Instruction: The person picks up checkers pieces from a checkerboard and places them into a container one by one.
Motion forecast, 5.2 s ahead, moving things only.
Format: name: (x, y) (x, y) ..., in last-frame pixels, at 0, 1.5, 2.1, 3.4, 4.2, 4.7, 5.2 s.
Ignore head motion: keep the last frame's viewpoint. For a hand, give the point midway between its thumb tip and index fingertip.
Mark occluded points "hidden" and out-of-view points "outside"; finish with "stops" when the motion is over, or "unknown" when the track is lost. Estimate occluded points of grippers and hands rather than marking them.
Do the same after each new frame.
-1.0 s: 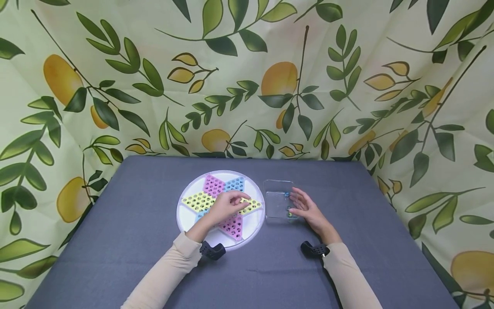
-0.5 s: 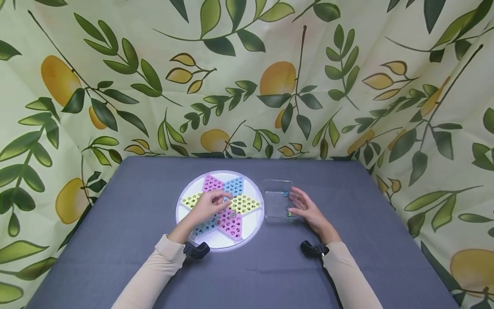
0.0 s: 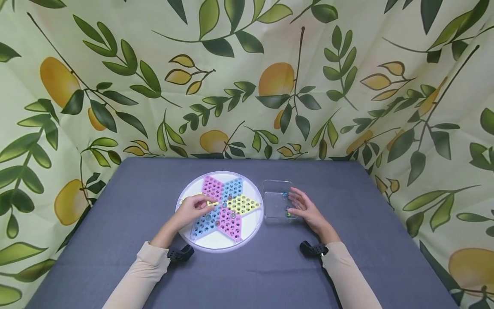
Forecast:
clear glass marble: (208, 216) (208, 217) (210, 212) (229, 203) (241, 201) (250, 204) (257, 205)
left hand: (216, 207) (210, 220) (213, 215) (232, 205) (245, 205) (254, 207) (260, 208)

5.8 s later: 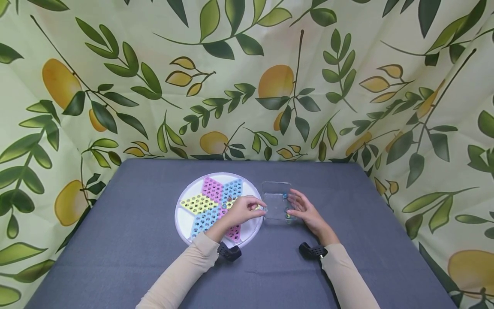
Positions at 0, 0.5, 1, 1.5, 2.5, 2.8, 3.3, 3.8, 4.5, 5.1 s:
left hand: (268, 212) (271, 214) (270, 213) (266, 211) (244, 203) (238, 202) (230, 202) (226, 204) stops

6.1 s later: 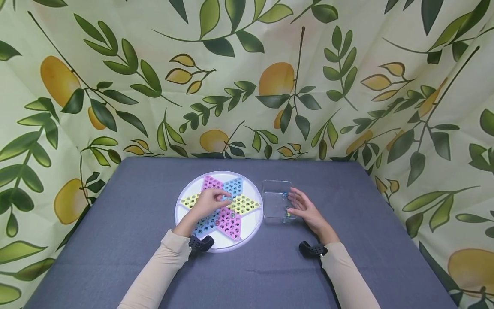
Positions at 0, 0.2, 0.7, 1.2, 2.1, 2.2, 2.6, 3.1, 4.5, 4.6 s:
blue glass marble: (230, 198) (233, 198) (247, 201) (261, 205) (266, 209) (267, 210) (283, 209) stops
left hand: (232, 201) (235, 201) (249, 204) (264, 208) (270, 212) (270, 212) (269, 212) (265, 210) (237, 200) (236, 199)

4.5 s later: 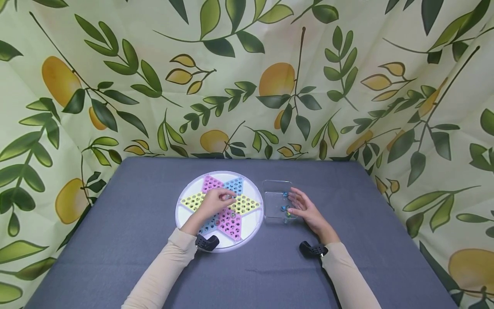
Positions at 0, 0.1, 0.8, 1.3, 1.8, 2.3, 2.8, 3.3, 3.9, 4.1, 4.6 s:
dark brown glass marble: (230, 198) (230, 198) (230, 198) (230, 198) (230, 198) (233, 194) (240, 197) (251, 199) (260, 203) (263, 204) (267, 206)
left hand: (237, 200) (236, 199) (233, 199) (232, 199) (233, 199) (235, 197) (243, 199) (254, 202) (265, 206) (267, 208) (271, 210)

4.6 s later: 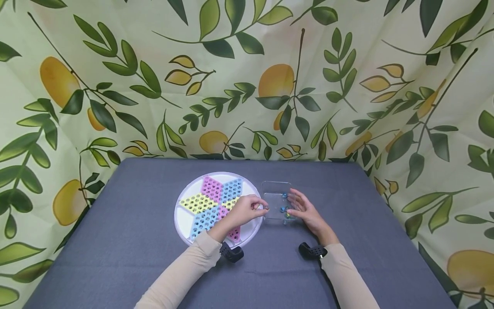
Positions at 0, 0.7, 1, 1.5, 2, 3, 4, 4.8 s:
dark brown glass marble: (266, 208) (279, 221) stops
left hand: (270, 211) (270, 211) (267, 211) (257, 209) (245, 212) (223, 219) (218, 227) (221, 223)

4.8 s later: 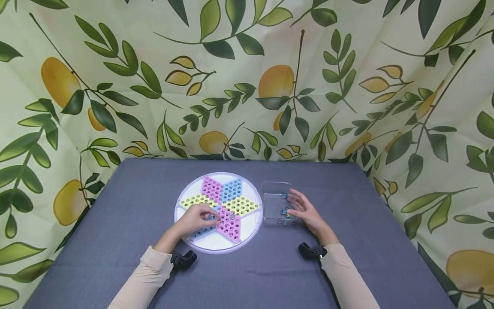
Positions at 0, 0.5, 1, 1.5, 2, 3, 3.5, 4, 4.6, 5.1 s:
red glass marble: (218, 219) (228, 212) (241, 207) (253, 206) (263, 207) (275, 219) stops
left hand: (221, 223) (229, 216) (243, 211) (257, 210) (267, 211) (269, 211) (267, 210) (257, 209) (244, 211) (237, 215)

